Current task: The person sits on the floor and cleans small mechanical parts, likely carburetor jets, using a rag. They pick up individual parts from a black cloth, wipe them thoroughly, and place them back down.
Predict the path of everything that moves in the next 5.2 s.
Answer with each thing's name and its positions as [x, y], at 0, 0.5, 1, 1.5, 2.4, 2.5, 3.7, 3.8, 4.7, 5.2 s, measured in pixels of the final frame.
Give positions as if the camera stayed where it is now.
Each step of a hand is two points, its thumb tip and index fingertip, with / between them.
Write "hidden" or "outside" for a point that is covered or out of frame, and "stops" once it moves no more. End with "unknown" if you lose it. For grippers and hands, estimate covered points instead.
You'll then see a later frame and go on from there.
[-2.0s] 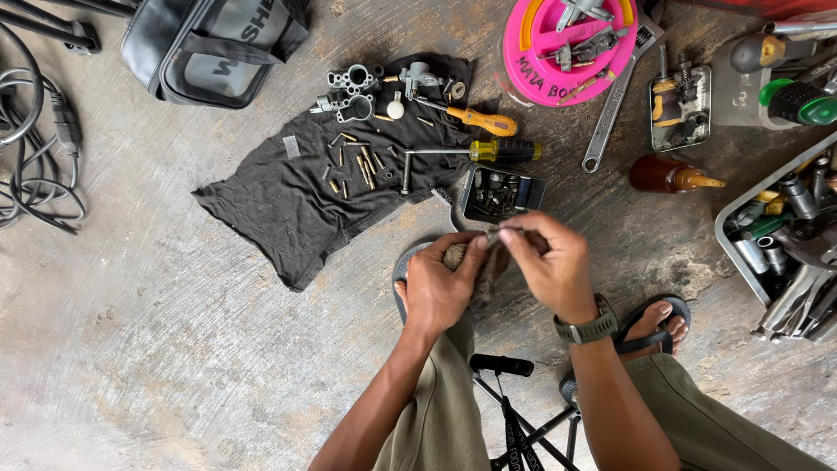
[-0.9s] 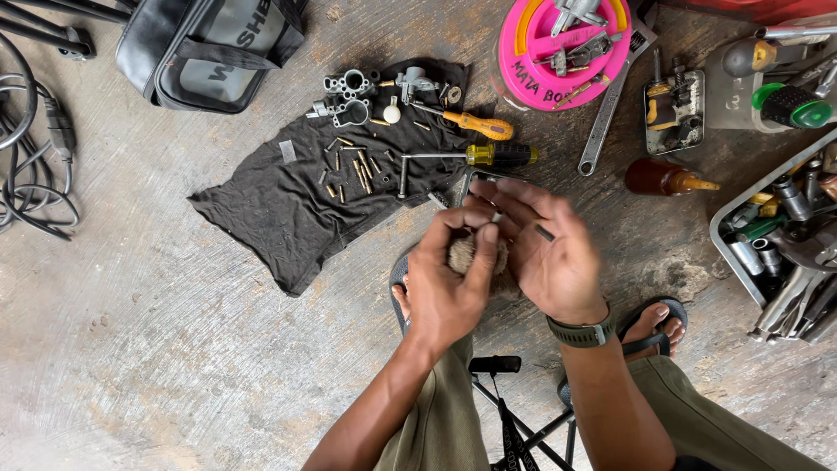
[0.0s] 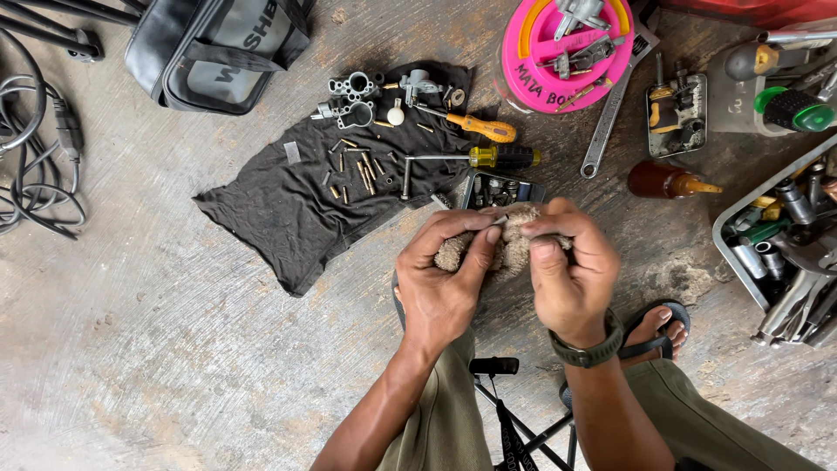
brown cleaning rag: [490, 243] [489, 259] [493, 258] [489, 253] [489, 263] [469, 270] [462, 231] [475, 256] [475, 231] [464, 241]
left hand: [499, 228]/[492, 217] [500, 235]/[502, 221] [494, 225]/[490, 217] [491, 233]/[496, 229] [494, 242]/[497, 242] [490, 251]/[488, 251] [530, 261]/[543, 251] [513, 245]/[512, 233] [459, 213]/[456, 205] [466, 216]/[476, 212]
right hand: [537, 239]/[522, 234] [509, 229]/[505, 215] [542, 235]/[519, 213] [515, 228]/[499, 219] [505, 227]/[492, 235] [518, 223]/[506, 227] [582, 224]/[516, 175] [547, 222]/[507, 183] [500, 231]/[490, 221] [488, 204]/[479, 198]

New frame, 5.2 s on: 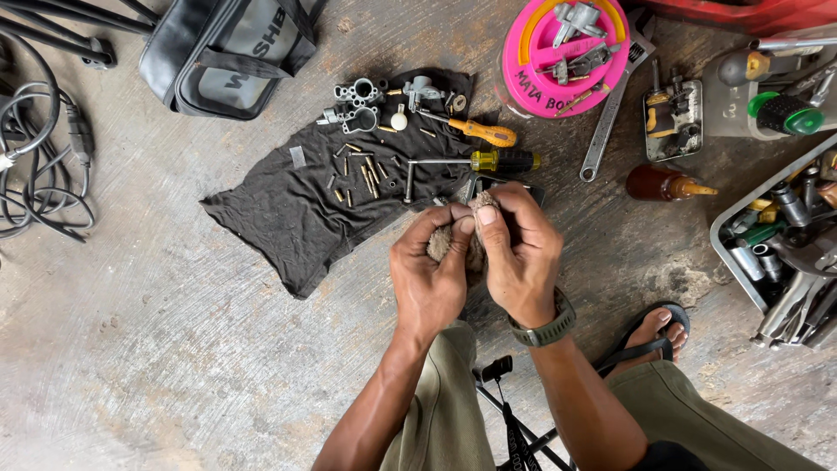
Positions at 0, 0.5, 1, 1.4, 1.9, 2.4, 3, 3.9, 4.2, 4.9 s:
brown cleaning rag: [464, 242] [471, 250] [474, 255] [479, 276] [437, 285] [341, 296] [305, 292] [375, 273] [412, 263] [449, 262]
small dark screw: hidden hidden hidden [472, 250] [490, 204] [373, 183] hidden hidden hidden hidden
short grey metal pin: [331, 181] [331, 181] [331, 181] [331, 181] [331, 181] [331, 181] [359, 198] [425, 237] [410, 233] [427, 235]
left hand: [466, 218]/[476, 214] [472, 226]/[478, 224] [469, 229]/[477, 228] [474, 259]/[474, 262] [427, 262]/[433, 265] [311, 271]/[330, 280] [269, 280]/[276, 276] [410, 247]/[404, 242] [386, 238]/[390, 241] [425, 244]/[431, 236]
right hand: [488, 206]/[479, 200] [490, 213]/[478, 214] [488, 220]/[481, 231] [502, 245]/[479, 225] [497, 207]/[493, 200] [380, 183]/[374, 176] [332, 182]/[335, 188] [422, 239]/[421, 226] [457, 244]/[452, 244] [498, 240]/[476, 224]

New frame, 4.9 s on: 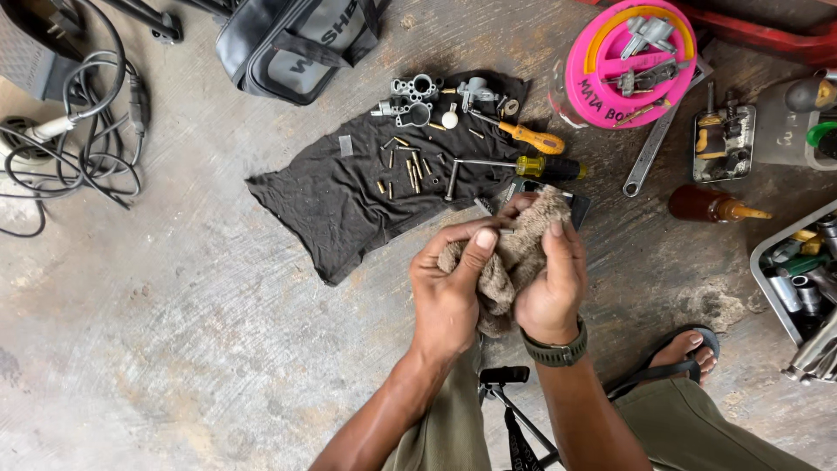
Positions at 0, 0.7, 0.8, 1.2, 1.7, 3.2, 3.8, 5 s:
brown cleaning rag: [507, 256] [501, 262] [509, 254] [505, 249] [508, 255] [517, 257] [520, 256] [485, 278]
short grey metal pin: [483, 230] [497, 233] [495, 227] hidden hidden [513, 238] hidden [522, 248]
left hand: [489, 236]/[496, 228] [493, 232]/[494, 237] [484, 225]/[489, 229] [495, 233]/[497, 237] [473, 222]/[468, 211] [506, 241]/[514, 238] [511, 247]/[518, 250] [520, 254]/[518, 253]
right hand: [556, 240]/[534, 223] [543, 220]/[514, 185] [549, 225]/[518, 188] [556, 227]/[520, 186] [540, 239]/[547, 216] [554, 226]/[532, 236] [538, 236]/[528, 239] [537, 249]/[530, 246]

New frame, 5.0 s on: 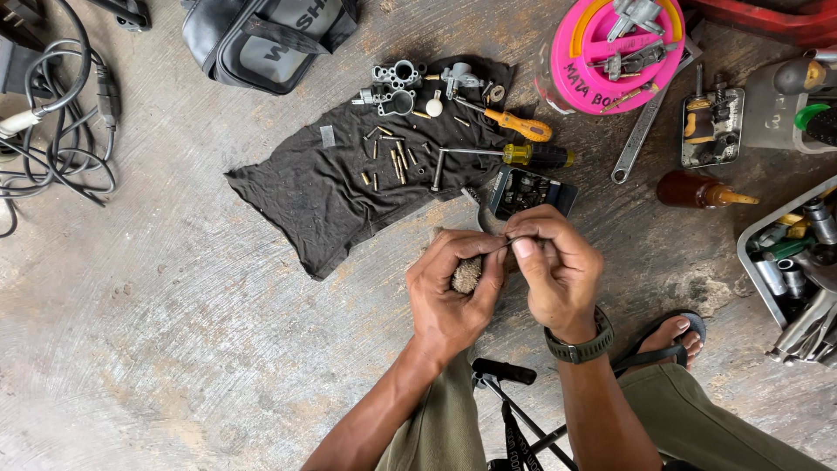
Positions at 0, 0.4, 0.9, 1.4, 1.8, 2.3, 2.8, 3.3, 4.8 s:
brown cleaning rag: [468, 273] [466, 276] [468, 268] [384, 257] [335, 251] [325, 246] [386, 250] [574, 319] outside
short grey metal pin: [507, 241] [504, 246] [526, 206] [424, 174] hidden hidden hidden hidden hidden
small dark cylindrical part with silver end: [426, 148] [426, 148] [426, 148] [426, 148] [433, 168] [440, 194] [497, 234] [582, 360] hidden
left hand: [504, 248]/[502, 247] [499, 253]/[497, 250] [459, 256]/[462, 247] [336, 233]/[357, 222] [288, 233]/[322, 229] [290, 241]/[316, 227] [347, 233]/[357, 220] [575, 353]/[603, 309] outside
right hand: [521, 242]/[515, 238] [520, 237]/[503, 244] [532, 208]/[535, 206] [427, 180]/[425, 177] [418, 183]/[419, 171] [446, 198]/[440, 184] [497, 238]/[498, 223] [592, 343]/[608, 332] outside

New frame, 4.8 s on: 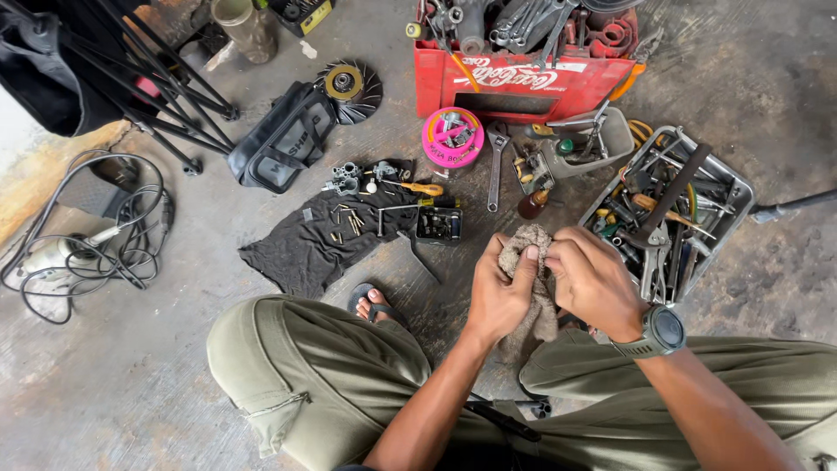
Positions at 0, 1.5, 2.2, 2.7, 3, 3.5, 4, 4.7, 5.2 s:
brown cleaning rag: [530, 281] [526, 267] [527, 261] [534, 263] [534, 259] [541, 259] [538, 266] [536, 277] [536, 288]
small dark cylindrical part with silver end: hidden hidden [548, 247] [564, 236] [554, 239] [553, 236] [545, 241] [551, 250] [557, 257]
left hand: [529, 253]/[523, 262] [525, 256]/[537, 257] [530, 257]/[539, 246] [514, 240]/[532, 230] [532, 242]/[546, 223] [532, 236]/[543, 239] [539, 245]/[543, 240] [544, 250]/[559, 244] [547, 260]/[561, 254]
right hand: [545, 256]/[555, 263] [547, 258]/[545, 252] [551, 248]/[549, 244] [568, 240]/[567, 232] [556, 243]/[563, 228] [558, 238]/[556, 230] [547, 245]/[546, 233] [549, 250]/[554, 246] [556, 255]/[559, 253]

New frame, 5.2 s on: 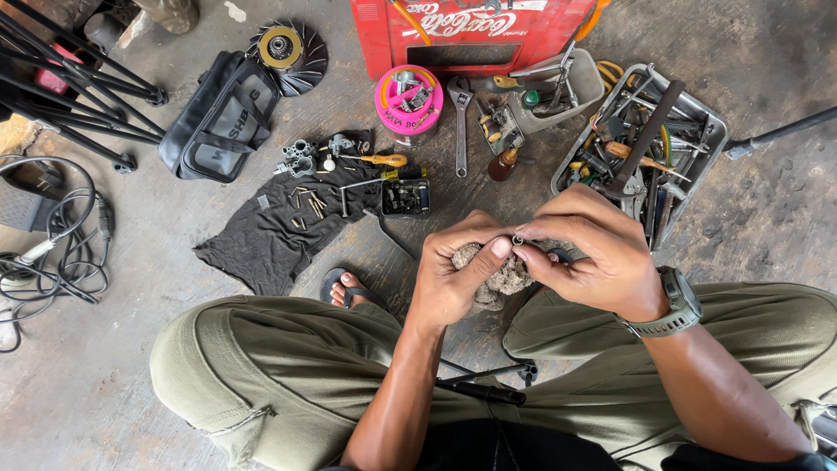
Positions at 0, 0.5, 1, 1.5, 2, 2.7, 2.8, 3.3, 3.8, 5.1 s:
brown cleaning rag: [500, 272] [501, 271] [494, 261] [495, 262] [486, 261] [481, 265] [481, 267] [478, 262] [477, 262] [469, 256]
small dark cylindrical part with silver end: [518, 239] [516, 235] [508, 222] [510, 231] [505, 241] [514, 248] [514, 250] [507, 247] [509, 244] [499, 237]
left hand: [509, 240]/[524, 232] [510, 237]/[524, 227] [507, 222]/[507, 222] [506, 231]/[502, 241] [500, 240]/[491, 241] [501, 245]/[494, 237] [504, 248]/[493, 241] [498, 246]/[488, 242] [501, 250]/[491, 234] [490, 239]/[492, 226]
right hand: [517, 236]/[520, 232] [517, 232]/[514, 227] [512, 224]/[505, 219] [524, 234]/[510, 231] [517, 235]/[502, 234] [522, 238]/[502, 238] [523, 240]/[504, 242] [515, 237]/[503, 238] stops

